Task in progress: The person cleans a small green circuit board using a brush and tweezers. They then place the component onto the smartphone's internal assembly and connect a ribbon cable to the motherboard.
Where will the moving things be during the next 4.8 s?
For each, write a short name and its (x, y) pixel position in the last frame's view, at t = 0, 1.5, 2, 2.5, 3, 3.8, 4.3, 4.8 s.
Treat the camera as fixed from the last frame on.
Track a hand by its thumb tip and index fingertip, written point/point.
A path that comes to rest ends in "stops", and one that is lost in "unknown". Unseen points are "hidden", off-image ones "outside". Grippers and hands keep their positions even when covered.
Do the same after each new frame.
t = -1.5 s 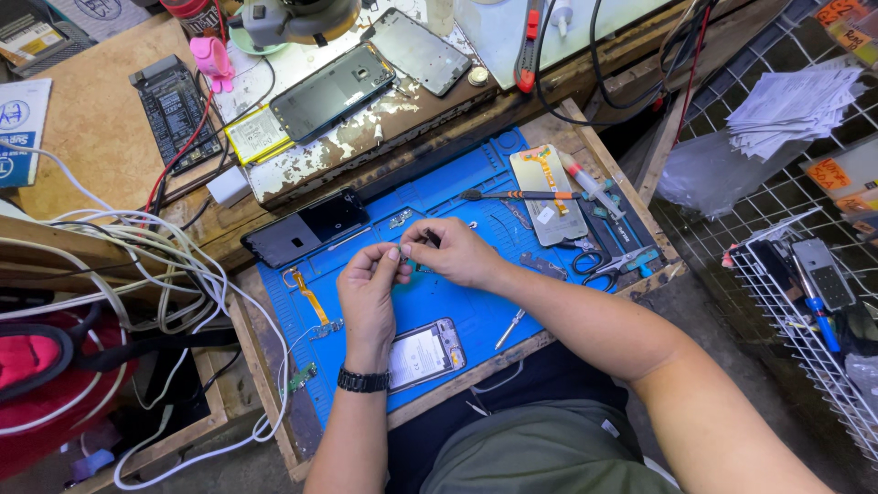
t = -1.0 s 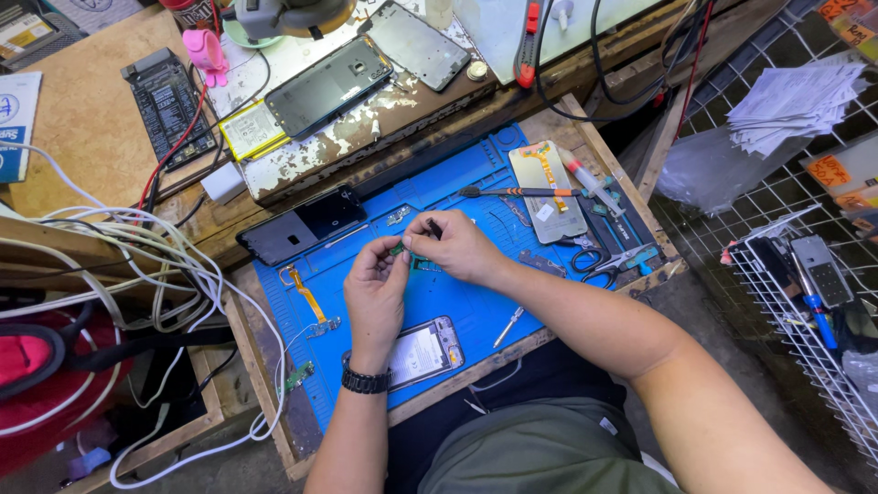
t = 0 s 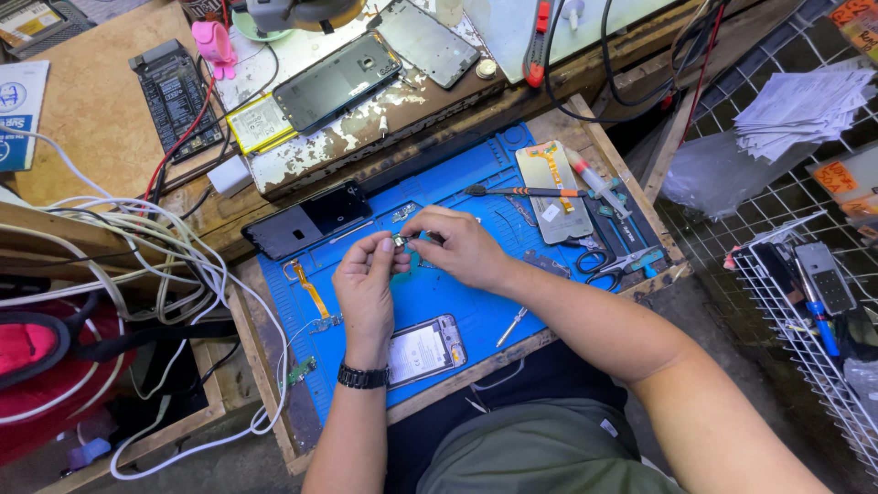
small green circuit board: (401, 242) (408, 235) (403, 217) (402, 213) (404, 215) (398, 246) (396, 250) (396, 254)
opened smartphone frame with battery: (418, 351) (418, 351) (408, 352) (388, 340) (405, 287) (420, 297) stops
dark metal tweezers: (431, 237) (450, 222) (467, 227) (475, 231) (474, 235) (445, 232) (440, 241) (439, 247)
left hand: (388, 240)/(392, 233) (410, 248)/(407, 233) (437, 370)/(421, 319) (397, 312)/(385, 306) (396, 257)/(386, 244) (409, 267)/(396, 250) (407, 268)/(392, 245) (382, 262)/(383, 254)
right hand: (413, 246)/(404, 233) (423, 229)/(417, 225) (420, 220)/(414, 212) (425, 215)/(422, 205) (426, 218)/(421, 211) (418, 244)/(412, 236) (415, 250)/(410, 238) (412, 259)/(405, 243)

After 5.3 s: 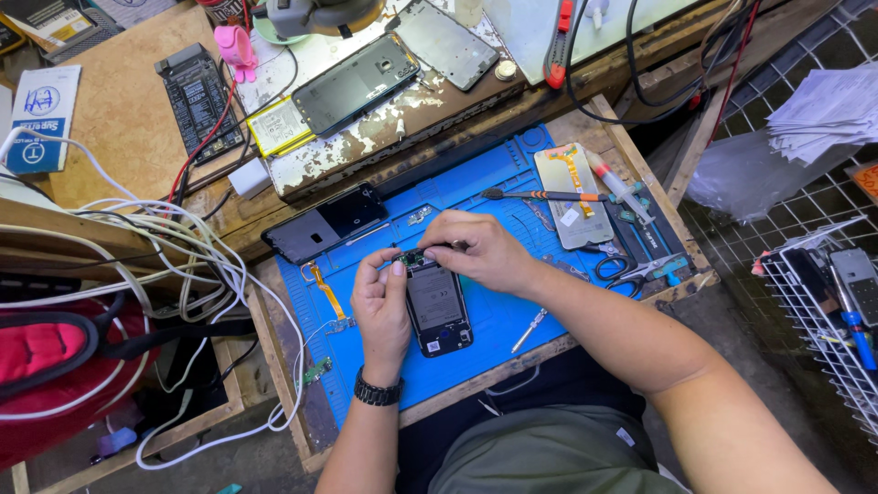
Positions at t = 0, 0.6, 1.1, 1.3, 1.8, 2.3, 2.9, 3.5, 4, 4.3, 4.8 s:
small green circuit board: (413, 258) (412, 259) (411, 260) (410, 261) (411, 261) (411, 261) (410, 260) (423, 231) (429, 217) (430, 221) (424, 226)
opened smartphone frame with battery: (435, 302) (434, 303) (434, 303) (434, 303) (434, 302) (435, 303) (435, 303) (417, 302) (385, 332) (398, 336) (406, 338)
dark metal tweezers: (457, 246) (458, 248) (456, 248) (457, 250) (457, 250) (456, 250) (457, 253) (480, 225) (493, 239) stops
left hand: (399, 267)/(400, 253) (395, 265)/(398, 256) (399, 269)/(397, 253) (405, 270)/(399, 253) (407, 271)/(402, 254) (409, 275)/(401, 251) (410, 271)/(401, 250) (386, 270)/(377, 247) (354, 296)/(344, 279) (370, 297)/(356, 281) (397, 249)/(386, 243)
right hand: (429, 257)/(423, 248) (428, 260)/(422, 251) (430, 258)/(423, 248) (430, 259)/(423, 249) (428, 260)/(424, 250) (427, 257)/(427, 248) (427, 257)/(424, 248) (438, 228)/(438, 227) (446, 217)/(447, 213) (445, 218)/(447, 214) (437, 221)/(439, 222)

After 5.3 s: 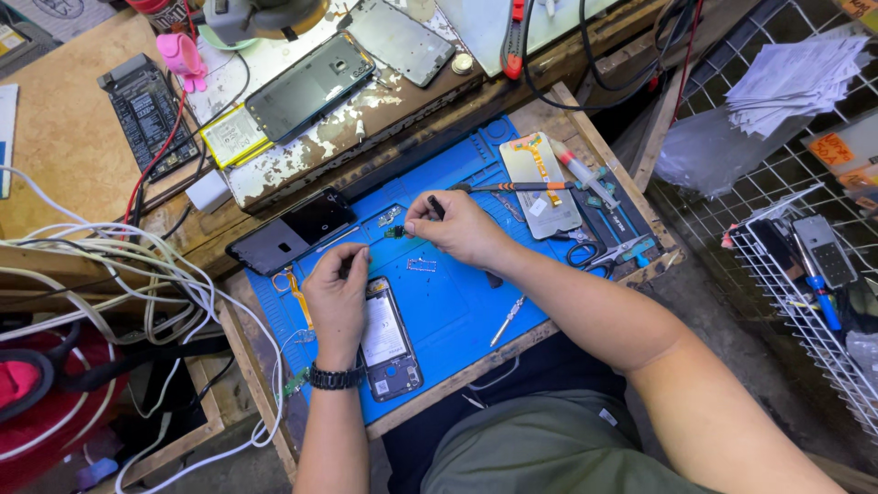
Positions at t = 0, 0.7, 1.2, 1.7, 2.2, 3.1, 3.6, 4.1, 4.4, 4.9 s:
small green circuit board: (395, 232) (392, 239) (392, 248) (391, 251) (392, 254) (394, 261) (396, 261) (394, 260) (400, 253) (398, 250)
dark metal tweezers: (461, 237) (441, 222) (432, 228) (426, 234) (424, 239) (425, 239) (428, 233) (430, 232) (433, 229) (435, 227)
left hand: (365, 252)/(363, 247) (385, 259)/(368, 245) (387, 263)/(361, 241) (387, 262)/(362, 241) (387, 263)/(370, 241) (394, 268)/(383, 247) (396, 271)/(383, 247) (390, 268)/(381, 248) (350, 277)/(336, 278) (381, 324)/(350, 290)
right hand: (409, 226)/(409, 227) (405, 235)/(406, 234) (403, 242)/(403, 239) (402, 245)/(401, 239) (402, 251)/(397, 245) (399, 261)/(399, 259) (399, 256)/(400, 259) (399, 252)/(397, 255) (402, 250)/(400, 250) (403, 248)/(398, 244)

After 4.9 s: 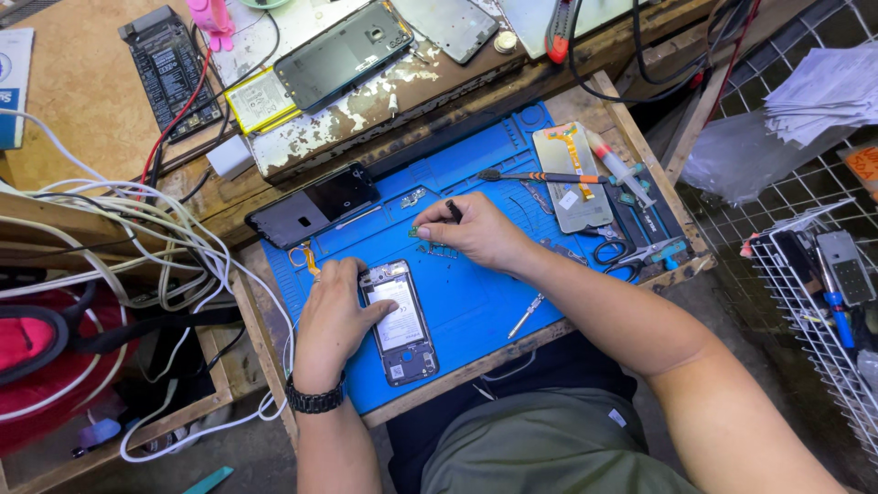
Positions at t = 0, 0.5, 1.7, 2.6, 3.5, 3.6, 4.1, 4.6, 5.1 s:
small green circuit board: (414, 233) (414, 233) (404, 248) (402, 251) (400, 256) (399, 257) (402, 261) (396, 253) (397, 252)
opened smartphone frame with battery: (398, 322) (399, 323) (418, 317) (417, 305) (415, 298) stops
dark metal tweezers: (454, 213) (447, 217) (443, 234) (448, 243) (452, 247) (451, 249) (445, 251) stops
left hand: (392, 307)/(363, 271) (392, 307)/(360, 273) (414, 289)/(398, 256) (411, 272)/(393, 244) (408, 278)/(388, 250) (400, 273)/(387, 247) (390, 262)/(379, 252) (385, 263)/(381, 242) (384, 263)/(382, 240)
right hand: (420, 232)/(415, 227) (423, 234)/(417, 227) (416, 252)/(411, 244) (417, 254)/(415, 245) (419, 259)/(414, 243) (419, 260)/(415, 243) (417, 262)/(405, 246) (413, 259)/(404, 245) (415, 254)/(409, 238)

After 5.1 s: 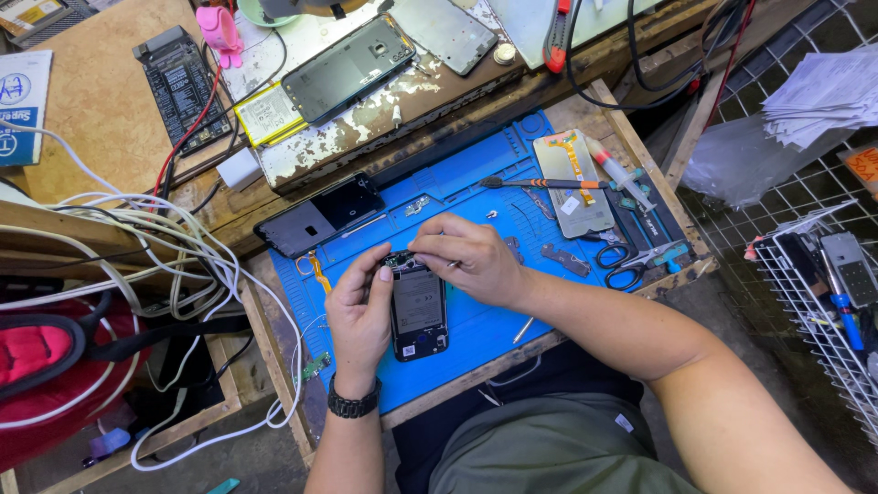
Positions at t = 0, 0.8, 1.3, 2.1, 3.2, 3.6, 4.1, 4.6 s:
opened smartphone frame with battery: (417, 305) (416, 308) (420, 308) (420, 305) (423, 288) (413, 285) stops
dark metal tweezers: (447, 262) (446, 266) (448, 257) (453, 248) (449, 241) (448, 261) (440, 273) (444, 270)
left hand: (389, 270)/(387, 247) (391, 266)/(386, 252) (397, 270)/(390, 256) (401, 267)/(390, 253) (459, 298)/(396, 247) (443, 287)/(385, 241) stops

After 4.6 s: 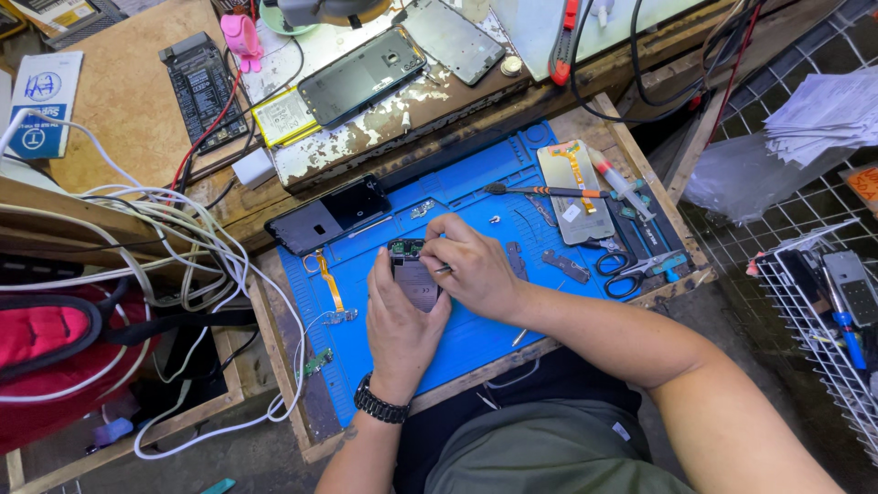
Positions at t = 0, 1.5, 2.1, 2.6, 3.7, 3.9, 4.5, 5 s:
opened smartphone frame with battery: (416, 285) (407, 342) stops
dark metal tweezers: (446, 268) (465, 231) (469, 239) stops
left hand: (447, 291)/(379, 248) (421, 371)/(414, 299) (419, 333)/(417, 308) (430, 323)/(437, 306) (432, 326)/(430, 305) (431, 322)/(428, 304) (428, 313)/(425, 301) (428, 313)/(412, 292)
right hand: (425, 263)/(427, 256) (468, 235)/(459, 225) (438, 265)/(431, 259) (442, 258)/(434, 250) (441, 292)/(439, 293) (447, 296)/(443, 297) (440, 303)/(431, 303) (438, 303)/(429, 302)

